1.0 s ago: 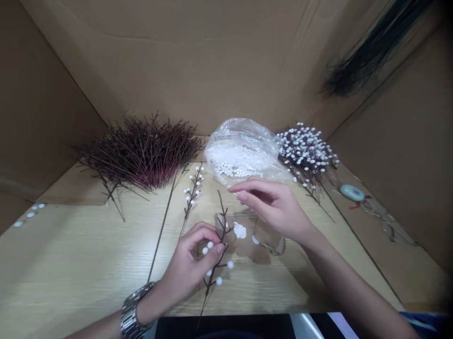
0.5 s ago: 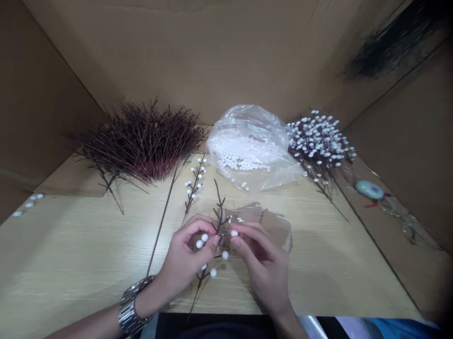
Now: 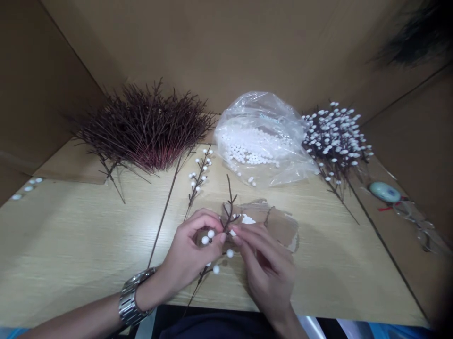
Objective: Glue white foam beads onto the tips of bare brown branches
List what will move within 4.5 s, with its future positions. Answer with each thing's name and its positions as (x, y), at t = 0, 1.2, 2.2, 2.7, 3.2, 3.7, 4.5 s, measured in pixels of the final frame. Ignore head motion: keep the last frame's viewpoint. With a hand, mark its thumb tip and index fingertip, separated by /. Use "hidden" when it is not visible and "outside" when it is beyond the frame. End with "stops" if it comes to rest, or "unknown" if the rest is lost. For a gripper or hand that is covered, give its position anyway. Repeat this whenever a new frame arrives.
brown branch with white beads: (217, 245) (216, 243) (220, 249) (243, 271) (278, 275) (236, 273) (221, 258)
white foam bead: (233, 233) (231, 233) (234, 238) (244, 268) hidden hidden hidden
white foam bead: hidden hidden hidden (269, 206) (281, 203) (259, 206) (238, 232)
left hand: (224, 234)/(222, 237) (224, 232)/(222, 237) (230, 236)/(224, 245) (245, 266)/(233, 268) (221, 242)/(235, 240) (235, 246)/(228, 257) (231, 238)/(226, 245)
right hand: (236, 242)/(231, 233) (279, 169)/(274, 164) (288, 169)/(280, 168) (264, 212)/(256, 206) (264, 217)/(266, 210) (239, 215)/(239, 210) (241, 236)/(234, 227)

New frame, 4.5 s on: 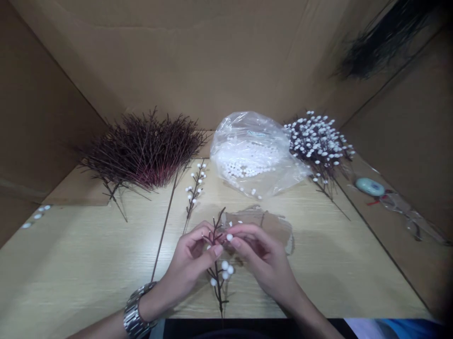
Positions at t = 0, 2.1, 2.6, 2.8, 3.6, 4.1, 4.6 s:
brown branch with white beads: (217, 264) (227, 278) (216, 277) (216, 272) (223, 269) (221, 263) (220, 258)
white foam bead: hidden hidden hidden hidden hidden (241, 221) (232, 235)
left hand: (224, 244)/(220, 252) (210, 236)/(232, 244) (229, 259)/(225, 263) (227, 253)/(223, 260) (231, 251)/(227, 260) (229, 247)/(227, 258) (227, 244)/(226, 250)
right hand: (232, 242)/(226, 234) (238, 222)/(240, 228) (214, 218)/(218, 223) (220, 213)/(220, 215) (238, 172)/(238, 173) (240, 226)/(238, 219) (233, 238)/(227, 233)

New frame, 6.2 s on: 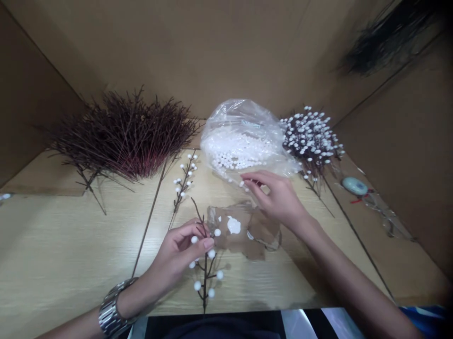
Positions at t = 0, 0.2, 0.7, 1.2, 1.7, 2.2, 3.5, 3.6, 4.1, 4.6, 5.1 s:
brown branch with white beads: (206, 255) (205, 258) (203, 261) (202, 262) (200, 261) (200, 261) (204, 266) (204, 266) (206, 267) (207, 270) (210, 282)
white foam bead: (217, 233) (216, 232) (215, 234) (216, 237) hidden hidden (220, 241) (220, 241) (221, 243) (223, 247) (228, 255)
white foam bead: hidden hidden hidden (217, 229) (210, 234) (208, 236) (215, 239) (216, 240) (216, 243) (218, 247) (223, 257)
left hand: (213, 238)/(207, 250) (212, 237)/(207, 252) (212, 241)/(205, 253) (214, 241)/(207, 254) (213, 242)/(205, 254) (213, 241)/(205, 255) (216, 245)/(206, 256) (216, 246)/(206, 257) (217, 248)/(206, 259) (219, 253)/(206, 262) (224, 263)/(212, 269)
right hand: (246, 183)/(238, 180) (246, 166)/(240, 169) (240, 166)/(236, 169) (217, 232)/(215, 228) (212, 236)/(206, 232) (209, 238)/(205, 235) (238, 164)/(239, 164) (237, 164)/(238, 163) (234, 165)/(237, 161) (237, 167)/(229, 168) (210, 231)/(207, 222)

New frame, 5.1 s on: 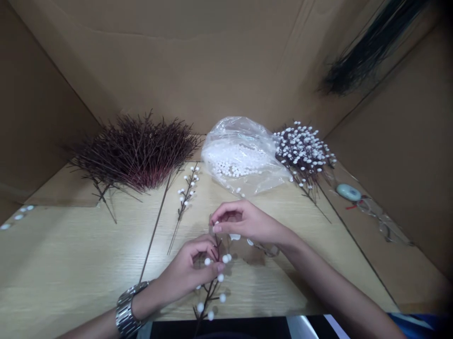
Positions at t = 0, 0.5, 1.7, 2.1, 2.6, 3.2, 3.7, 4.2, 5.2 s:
brown branch with white beads: (213, 280) (212, 270) (200, 264) stops
white foam bead: (225, 259) (225, 248) (211, 245) stops
white foam bead: (217, 224) hidden (210, 228) stops
left hand: (226, 264)/(215, 270) (217, 244)/(218, 243) (207, 237)/(205, 242) (208, 238)/(205, 243) (208, 238)/(205, 242) (209, 238)/(207, 241) stops
right hand: (212, 233)/(210, 226) (215, 224)/(216, 221) (215, 231)/(204, 226) (215, 233)/(199, 227) stops

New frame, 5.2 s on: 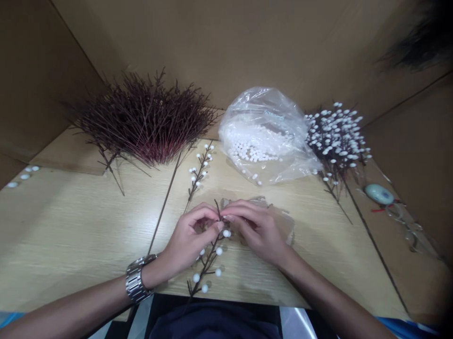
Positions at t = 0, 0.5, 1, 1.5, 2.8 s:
white foam bead: (226, 218) (225, 216) (226, 216) (226, 216) (216, 207)
right hand: (228, 219)/(216, 216) (268, 163)/(259, 162) (264, 153)/(259, 152) (259, 166)/(248, 165) (226, 200)/(220, 201)

